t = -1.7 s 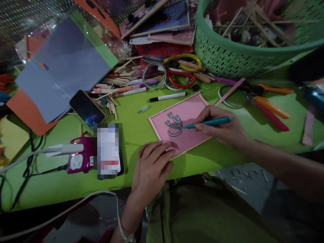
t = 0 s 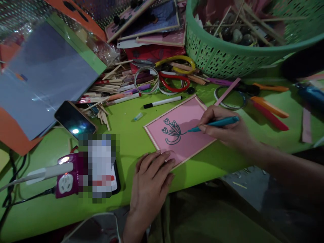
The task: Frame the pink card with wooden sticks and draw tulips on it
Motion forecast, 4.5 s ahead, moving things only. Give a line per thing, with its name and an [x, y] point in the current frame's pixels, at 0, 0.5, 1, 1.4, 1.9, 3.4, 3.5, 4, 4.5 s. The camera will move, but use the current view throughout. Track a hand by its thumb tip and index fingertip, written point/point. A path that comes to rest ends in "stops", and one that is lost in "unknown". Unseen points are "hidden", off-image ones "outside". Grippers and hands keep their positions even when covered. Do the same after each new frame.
teal marker pen: [213, 125] [215, 120] [212, 118] [213, 116] [209, 126] [218, 121] [219, 120] [215, 116] [209, 116]
right hand: [195, 128]/[204, 128] [198, 122]/[206, 123] [195, 120]/[201, 120] [194, 117]/[201, 118] [191, 131]/[198, 130] [200, 123]/[209, 126] [201, 122]/[209, 124] [197, 118]/[204, 118] [191, 117]/[199, 118]

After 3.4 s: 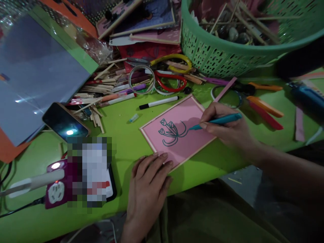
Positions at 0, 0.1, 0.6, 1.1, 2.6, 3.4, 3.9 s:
teal marker pen: [216, 122] [216, 121] [212, 117] [207, 117] [190, 137] stops
right hand: [197, 125]/[206, 127] [199, 123]/[206, 125] [194, 119]/[201, 119] [189, 119]/[196, 119] [175, 142]/[182, 139] stops

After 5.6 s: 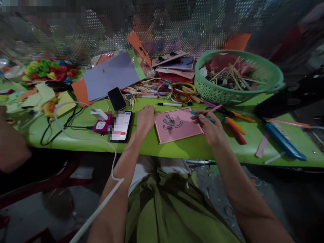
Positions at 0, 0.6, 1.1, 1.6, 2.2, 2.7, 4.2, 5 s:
pink card framed with wooden sticks: [177, 125] [179, 124] [177, 114] [176, 116] [174, 119] [174, 121] [177, 125] [177, 125]
teal marker pen: [202, 116] [203, 116] [210, 111] [203, 98] [205, 98] [206, 98] [196, 103] [191, 106]
left hand: [153, 114]/[155, 114] [162, 108]/[161, 112] [161, 97]/[160, 100] unknown
right hand: [197, 116]/[195, 114] [199, 114]/[197, 113] [215, 107]/[208, 110] [200, 98]/[197, 95] [206, 95]/[202, 96] [206, 94]/[201, 96] [197, 100]/[197, 101] [192, 103]/[190, 105]

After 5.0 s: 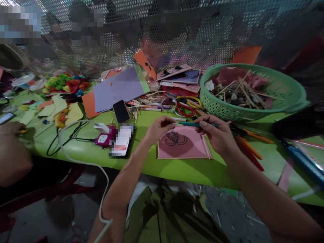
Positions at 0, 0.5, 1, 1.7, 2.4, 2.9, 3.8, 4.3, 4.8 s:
teal marker pen: [196, 125] [195, 127] [198, 126] [210, 121] [209, 120] [214, 127] [210, 136] stops
small clear and teal pen cap: [174, 124] [176, 126] [179, 129] [167, 125] [156, 130] stops
left hand: [179, 126]/[175, 124] [182, 129]/[177, 127] [183, 131]/[183, 129] [171, 126]/[171, 130] [159, 132]/[163, 130] stops
right hand: [197, 123]/[195, 123] [196, 124]/[194, 126] [195, 123]/[196, 125] [210, 114]/[207, 121] [210, 113]/[207, 119] [208, 122]/[211, 126] [197, 136]/[205, 137] stops

